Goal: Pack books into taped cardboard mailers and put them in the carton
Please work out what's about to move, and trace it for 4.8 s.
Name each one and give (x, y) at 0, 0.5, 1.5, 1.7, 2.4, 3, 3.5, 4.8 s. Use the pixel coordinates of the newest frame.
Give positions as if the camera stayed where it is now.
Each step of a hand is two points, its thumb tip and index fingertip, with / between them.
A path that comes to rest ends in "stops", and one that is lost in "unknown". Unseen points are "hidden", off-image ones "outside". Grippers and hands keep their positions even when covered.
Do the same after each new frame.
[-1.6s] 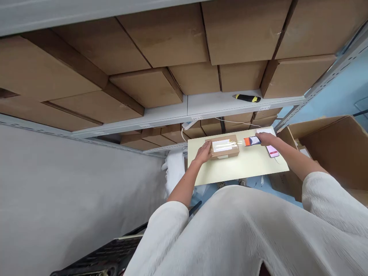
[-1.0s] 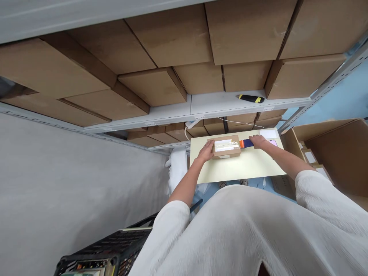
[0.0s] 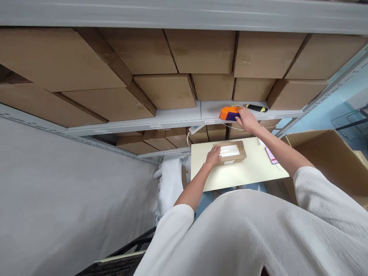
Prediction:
orange and blue tape dispenser: (231, 114) (225, 110) stops
left hand: (221, 159)/(221, 147) (220, 159)/(222, 148) (261, 150)/(262, 146) (263, 150)/(263, 147) (266, 148)/(267, 146) (267, 142)/(268, 138) (268, 140)/(268, 135) (266, 141)/(266, 136)
right hand: (235, 118)/(235, 112) (230, 114)/(231, 105) (276, 146)/(273, 146) (275, 145)/(272, 144) (271, 141)/(270, 138) (272, 138)/(270, 135) (271, 138)/(269, 135) (271, 138)/(270, 138)

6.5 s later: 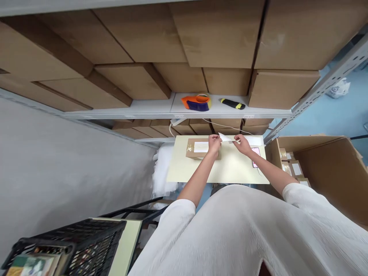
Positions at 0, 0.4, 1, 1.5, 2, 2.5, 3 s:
white shipping label: (226, 139) (208, 140) (203, 146) stops
left hand: (221, 139)/(216, 136) (199, 142)/(196, 137) (193, 149)/(192, 144) (193, 151)/(193, 144) (197, 156)/(203, 148) (199, 159)/(201, 145) (196, 152)/(192, 142)
right hand: (232, 141)/(234, 139) (213, 141)/(217, 140) (211, 146)/(213, 139) (213, 148)/(213, 142) (205, 154)/(205, 147) (201, 155)/(208, 143) (210, 157)/(218, 145)

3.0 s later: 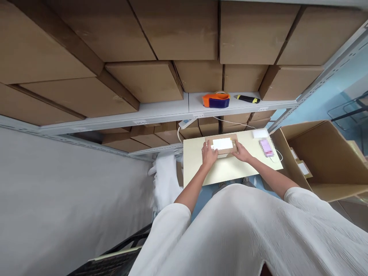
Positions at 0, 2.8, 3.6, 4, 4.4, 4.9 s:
small taped cardboard mailer box: (223, 145) (282, 165) (286, 163) stops
white shipping label: (223, 143) (281, 165) (286, 163) stops
left hand: (216, 149)/(209, 140) (284, 159)/(282, 158) (288, 159)/(286, 158) (294, 156)/(292, 155) (298, 148)/(298, 148) (277, 144)/(279, 143)
right hand: (231, 151)/(235, 139) (286, 168)/(288, 166) unknown

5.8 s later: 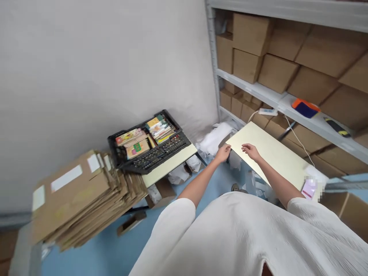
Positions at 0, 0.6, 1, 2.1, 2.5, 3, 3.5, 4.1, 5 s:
small colorful book with teal back: (129, 137) (129, 137) (129, 137) (124, 139) (145, 129) (220, 131) (247, 144) (249, 142) (248, 145)
left hand: (229, 149)/(232, 148) (180, 150)/(181, 147) (142, 149)/(145, 144) (120, 146)/(127, 143) (135, 131)/(140, 128) (212, 131)/(215, 133) (242, 141)/(242, 144) (244, 142)/(244, 144) (241, 147)/(244, 147)
right hand: (243, 148)/(242, 147) (195, 141)/(194, 141) (157, 138)/(157, 139) (137, 140)/(132, 138) (148, 125)/(147, 126) (223, 133)/(222, 132) (252, 147)/(250, 147) (254, 148)/(251, 146) (248, 152)/(250, 149)

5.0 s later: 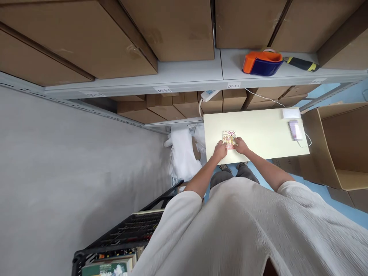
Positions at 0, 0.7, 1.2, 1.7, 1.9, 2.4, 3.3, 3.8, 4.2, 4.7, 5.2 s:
small colorful book with teal back: (229, 140) (229, 139) (230, 139) (224, 138) (225, 139) (224, 139) (222, 137) (220, 138) (219, 137) (212, 124) (211, 122)
left hand: (225, 149)/(227, 144) (228, 151)/(229, 145) (230, 148)/(230, 142) (221, 142)/(223, 137) (219, 146)/(221, 138) (220, 149)/(222, 141) (216, 140)/(215, 134) (217, 147)/(220, 141) (217, 155)/(220, 144) (214, 144)/(213, 132) (216, 141)/(213, 129)

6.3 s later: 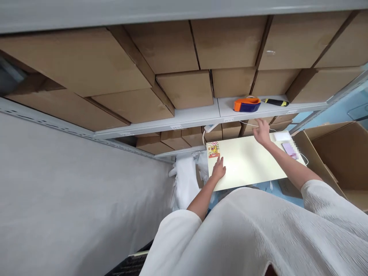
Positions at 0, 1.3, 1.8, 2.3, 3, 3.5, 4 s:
orange and blue tape dispenser: (247, 105) (280, 152) (286, 155) (295, 155) (281, 160) hidden hidden
left hand: (224, 167)/(223, 157) (254, 168)/(254, 163) (254, 172)/(254, 166) (251, 171)/(250, 165) (204, 198)/(197, 191) (186, 206)/(180, 203) (192, 197)/(190, 194)
right hand: (252, 128)/(253, 118) (278, 159)/(277, 158) (282, 162)/(281, 160) (274, 156)/(272, 152) (212, 178)/(209, 176) (194, 188)/(194, 187) (194, 188)/(194, 188)

